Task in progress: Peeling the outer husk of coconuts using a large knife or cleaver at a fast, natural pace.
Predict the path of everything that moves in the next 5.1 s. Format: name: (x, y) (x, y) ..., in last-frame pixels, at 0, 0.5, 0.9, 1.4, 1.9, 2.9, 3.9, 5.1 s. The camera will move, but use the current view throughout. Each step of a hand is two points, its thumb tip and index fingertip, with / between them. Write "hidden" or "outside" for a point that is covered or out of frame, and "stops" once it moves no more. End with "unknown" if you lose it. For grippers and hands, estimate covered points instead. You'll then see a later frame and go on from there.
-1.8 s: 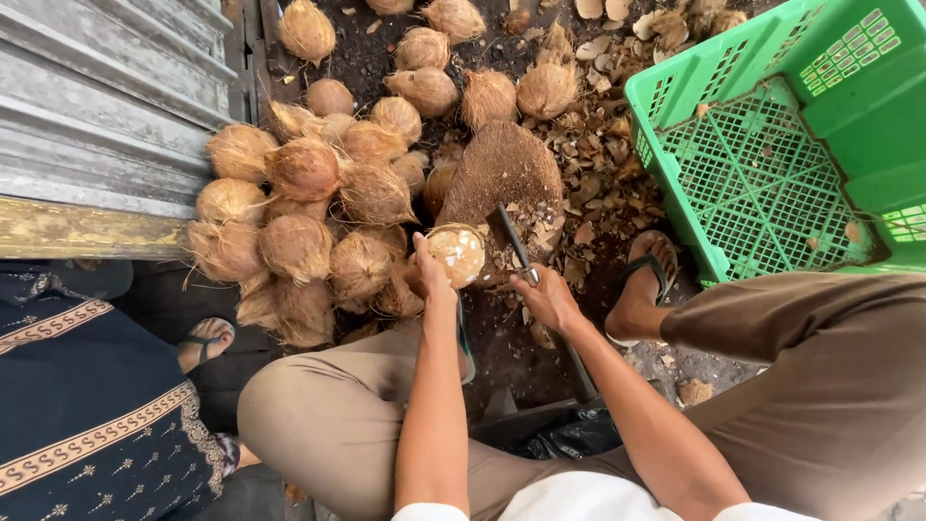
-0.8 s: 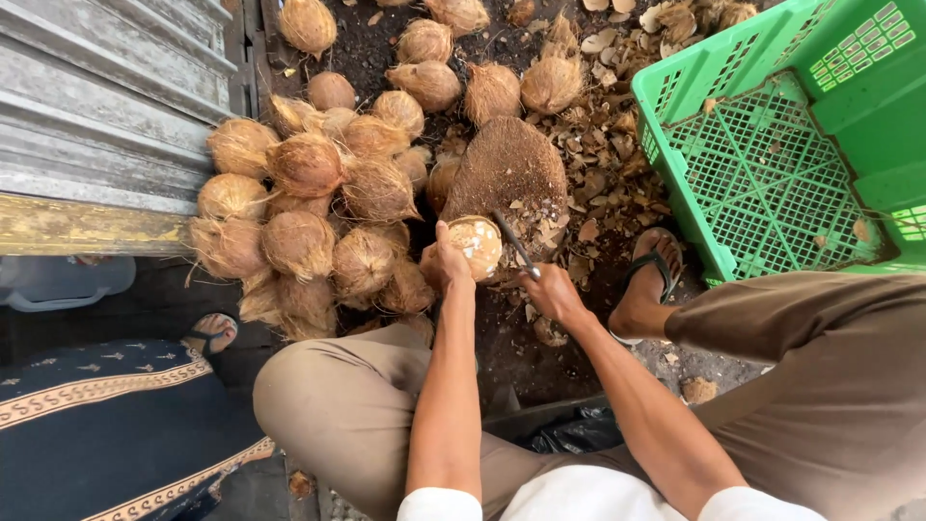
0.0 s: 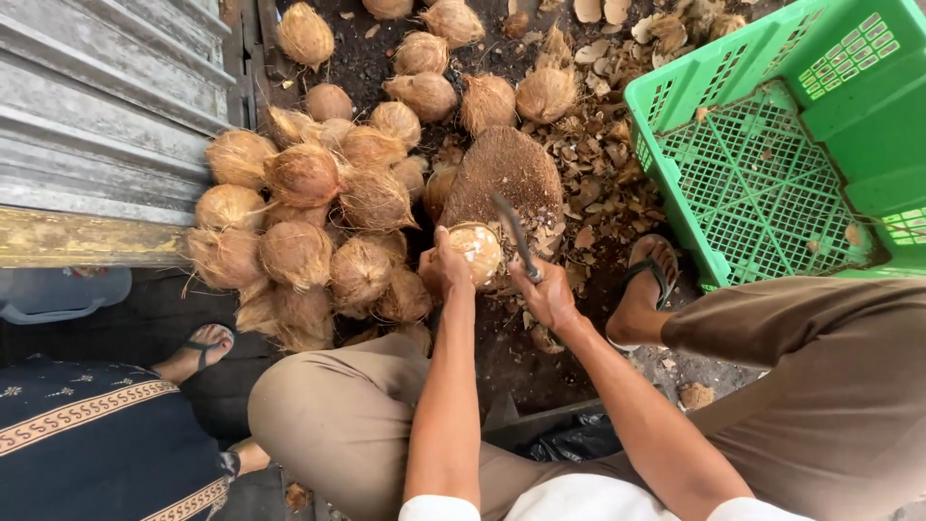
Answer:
dark metal cleaver: (518, 240) (510, 250) (517, 250) (528, 236) (513, 238) (521, 237) (528, 221) (519, 227)
right hand: (507, 264)/(522, 289) (509, 278)/(530, 298) (516, 283)/(532, 297) (517, 273)/(533, 299) (507, 274)/(520, 293) (511, 276)/(525, 294) (508, 261)/(526, 292) (513, 259)/(526, 280)

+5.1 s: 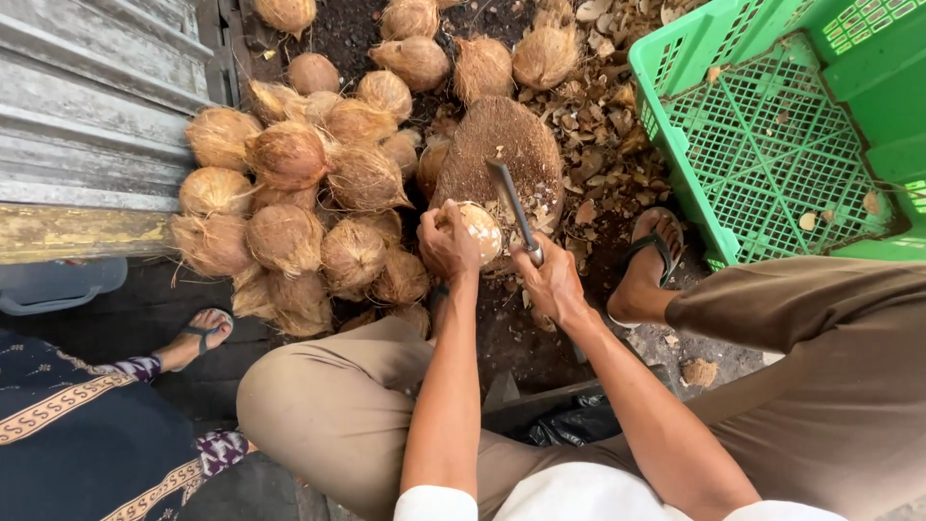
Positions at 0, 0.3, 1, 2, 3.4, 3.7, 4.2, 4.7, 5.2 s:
dark metal cleaver: (517, 213) (518, 217) (537, 191) (506, 235) (526, 221) (538, 193) (532, 210) (513, 214) (520, 203)
right hand: (511, 246)/(525, 267) (512, 250)/(526, 275) (520, 232)/(535, 263) (508, 275)/(528, 292) (514, 267)/(531, 283) (513, 234)/(526, 263) (528, 249)/(539, 260) (507, 246)/(524, 276) (504, 245)/(525, 272)

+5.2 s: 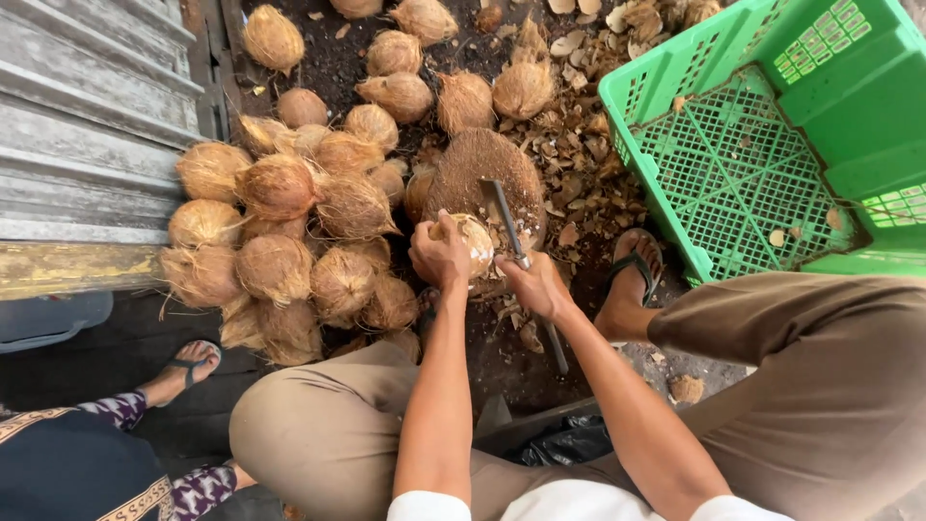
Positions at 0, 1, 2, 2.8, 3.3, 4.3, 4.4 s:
dark metal cleaver: (508, 223) (526, 202) (502, 222) (506, 237) (518, 220) (515, 237) (520, 221)
left hand: (448, 213)/(441, 226) (449, 206)/(454, 219) (450, 209)/(456, 220) (424, 219)/(434, 232) (449, 214)/(448, 230) (449, 218)/(449, 230) (441, 219)/(443, 232)
right hand: (493, 263)/(514, 290) (518, 241)/(532, 269) (499, 261)/(521, 284) (503, 279)/(519, 296) (505, 259)/(518, 282) (501, 274)/(516, 297) (513, 265)/(523, 283)

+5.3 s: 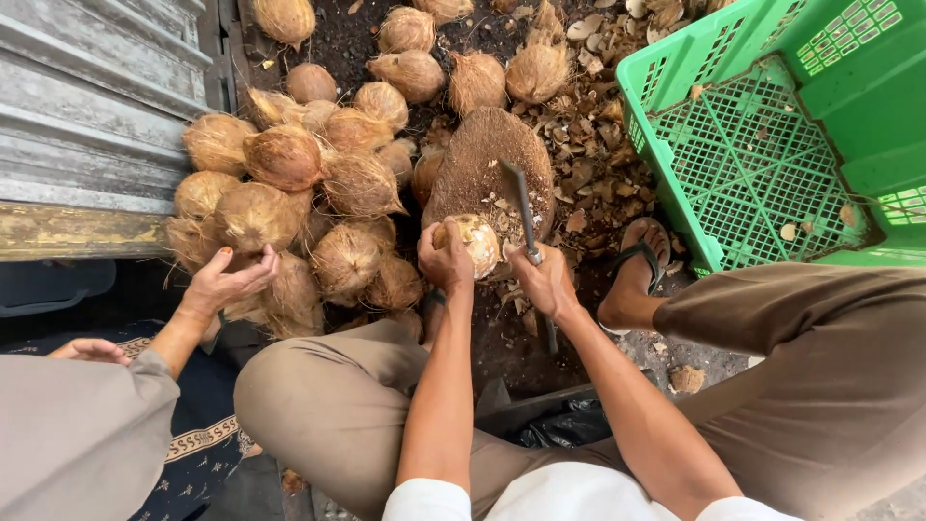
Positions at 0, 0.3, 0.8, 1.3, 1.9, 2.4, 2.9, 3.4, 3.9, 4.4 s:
dark metal cleaver: (522, 211) (508, 236) (520, 224) (529, 208) (513, 215) (508, 233) (508, 227) (524, 218) (507, 239) (524, 217)
left hand: (452, 215)/(444, 220) (452, 212)/(442, 218) (457, 211)/(445, 220) (453, 194)/(448, 214) (452, 193)/(446, 210) (447, 199)/(446, 215) (464, 189)/(445, 203) (469, 201)/(446, 215) (463, 206)/(440, 217) (453, 203)/(443, 227)
right hand: (505, 248)/(520, 272) (500, 272)/(519, 292) (521, 259)/(524, 267) (526, 244)/(533, 262) (503, 247)/(511, 267) (505, 265)/(522, 284) (501, 264)/(517, 290) (509, 256)/(520, 278) (501, 276)/(507, 298) (516, 254)/(531, 277)

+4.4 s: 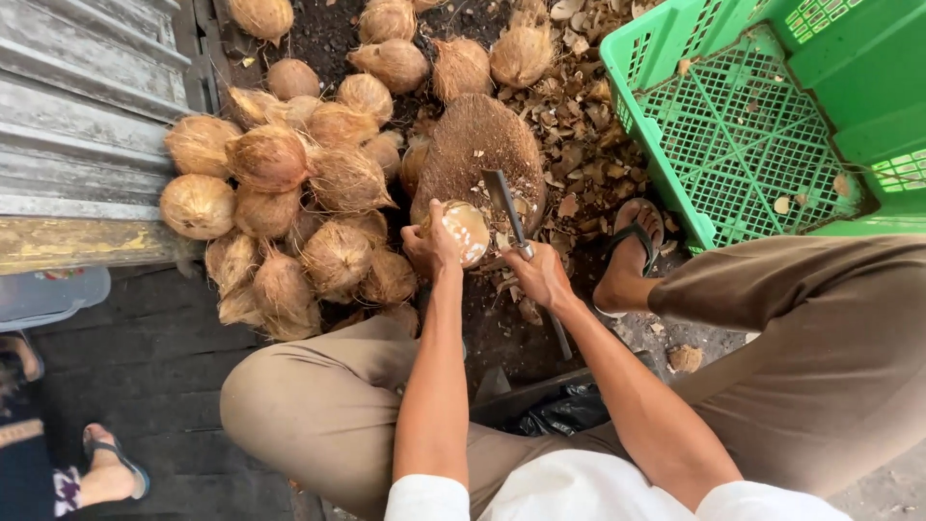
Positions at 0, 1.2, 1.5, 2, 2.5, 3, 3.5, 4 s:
dark metal cleaver: (509, 213) (498, 221) (526, 221) (491, 224) (486, 225) (504, 197) (514, 194) (506, 216)
left hand: (438, 202)/(430, 227) (473, 212)/(418, 234) (488, 228)/(435, 204) (438, 214)/(441, 206) (438, 217)/(439, 206) (447, 215)/(451, 205) stops
right hand: (504, 250)/(520, 273) (498, 260)/(511, 280) (519, 265)/(530, 282) (496, 263)/(517, 282) (491, 254)/(516, 277) (496, 241)/(518, 268) (502, 236)/(521, 262) (505, 253)/(527, 270)

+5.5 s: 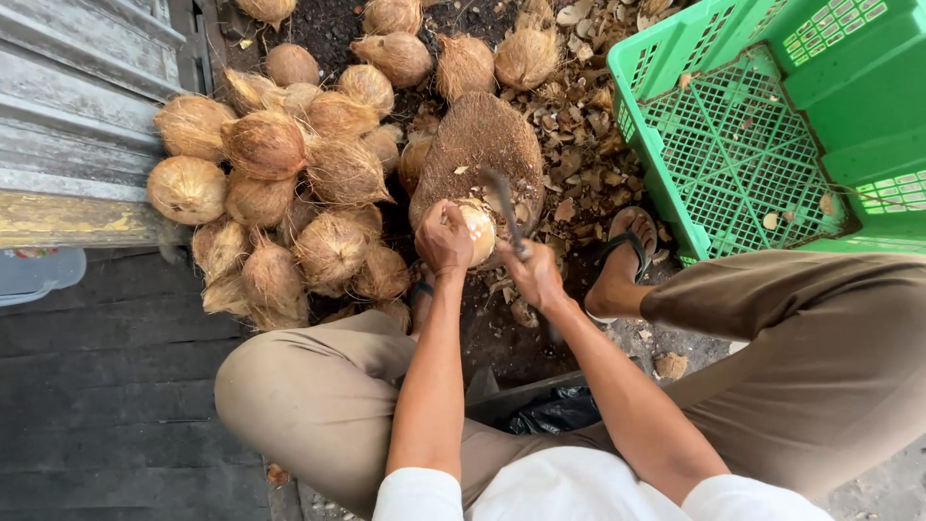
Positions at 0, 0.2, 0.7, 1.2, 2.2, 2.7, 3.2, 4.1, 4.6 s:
partly shelled coconut: (463, 233) (464, 234) (467, 232) (466, 236) (452, 228) (449, 234) (438, 235) (431, 229) (446, 240)
dark metal cleaver: (506, 214) (500, 203) (522, 201) (505, 215) (493, 204) (491, 218) (484, 231) (470, 229) (504, 210)
left hand: (449, 208)/(451, 201) (451, 211)/(452, 204) (455, 208)/(455, 203) (459, 207)/(454, 202) (448, 195)/(437, 196) (442, 202)/(432, 202) (439, 204)/(403, 216) (411, 201)/(408, 217) (438, 210)/(425, 217)
right hand: (496, 244)/(513, 271) (494, 238)/(515, 268) (505, 234)/(520, 262) (498, 261)/(511, 276) (488, 244)/(505, 269) (483, 260)/(490, 274) (486, 268)/(498, 288) (476, 265)/(487, 284) (492, 254)/(507, 278)

